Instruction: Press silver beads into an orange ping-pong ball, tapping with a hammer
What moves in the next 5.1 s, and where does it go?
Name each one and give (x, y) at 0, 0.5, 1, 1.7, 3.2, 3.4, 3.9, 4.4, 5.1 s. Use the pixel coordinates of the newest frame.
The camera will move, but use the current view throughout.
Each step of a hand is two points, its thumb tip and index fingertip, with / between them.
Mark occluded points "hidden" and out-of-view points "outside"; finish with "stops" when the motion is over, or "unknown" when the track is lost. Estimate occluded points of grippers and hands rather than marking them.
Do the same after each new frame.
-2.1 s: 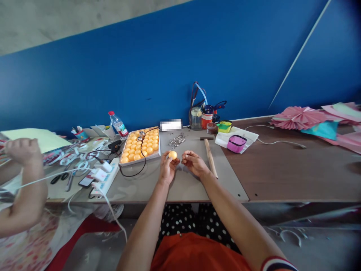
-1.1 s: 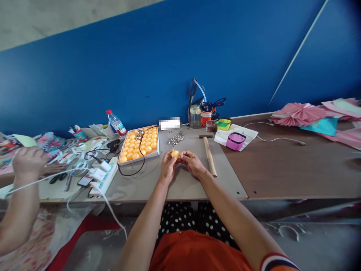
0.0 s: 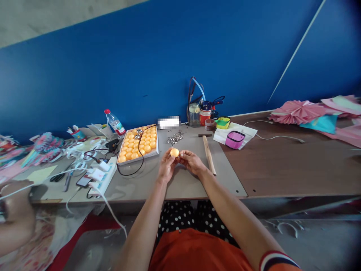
orange ping-pong ball: (174, 153) (175, 153) (175, 153) (175, 153) (177, 155) (173, 154) (162, 153) stops
handful of silver beads: (175, 138) (175, 138) (175, 138) (175, 138) (175, 138) (175, 138) (175, 138) (174, 140) (175, 146)
left hand: (175, 156)/(173, 149) (175, 157)/(173, 148) (175, 157)/(173, 148) (175, 157)/(173, 148) (178, 158)/(177, 150) (174, 156)/(174, 150) (160, 152)/(164, 152) stops
right hand: (180, 155)/(181, 156) (182, 155)/(182, 155) (182, 155)/(183, 155) (181, 155)/(182, 156) (180, 156)/(184, 156) (181, 154)/(185, 155) (180, 153)/(178, 151) (167, 146)/(168, 139) (174, 161)/(173, 152)

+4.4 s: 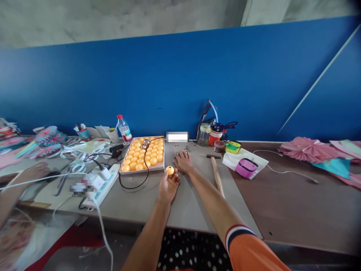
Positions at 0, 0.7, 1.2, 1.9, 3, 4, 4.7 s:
orange ping-pong ball: (170, 171) (170, 170) (172, 170) (179, 172) (180, 171) (187, 175) (188, 175)
handful of silver beads: (183, 156) (189, 163) (194, 171) stops
left hand: (167, 169)/(172, 169) (167, 169)/(171, 169) (170, 169)/(174, 169) (176, 171)/(179, 164) (179, 173)/(181, 165) (187, 178)/(186, 170) (187, 178)/(187, 170)
right hand: (174, 160)/(175, 153) (180, 178)/(180, 169) (196, 173)/(192, 170) (194, 173)/(191, 174) (191, 176)/(191, 173) (194, 179)/(194, 178) (197, 180)/(197, 179)

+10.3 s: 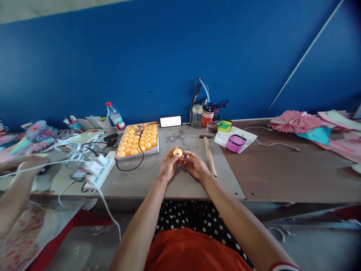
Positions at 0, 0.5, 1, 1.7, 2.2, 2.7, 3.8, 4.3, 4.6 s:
orange ping-pong ball: (178, 153) (169, 151) (172, 152) (177, 153) (179, 154) stops
left hand: (178, 155)/(176, 148) (169, 151)/(168, 147) (172, 152)/(170, 147) (177, 154)/(176, 148) (180, 156)/(178, 150) (181, 156)/(179, 150) stops
right hand: (186, 156)/(185, 152) (191, 150)/(190, 148) (187, 158)/(185, 159) (188, 153)/(187, 156) (189, 152)/(187, 151) (185, 156)/(186, 157) stops

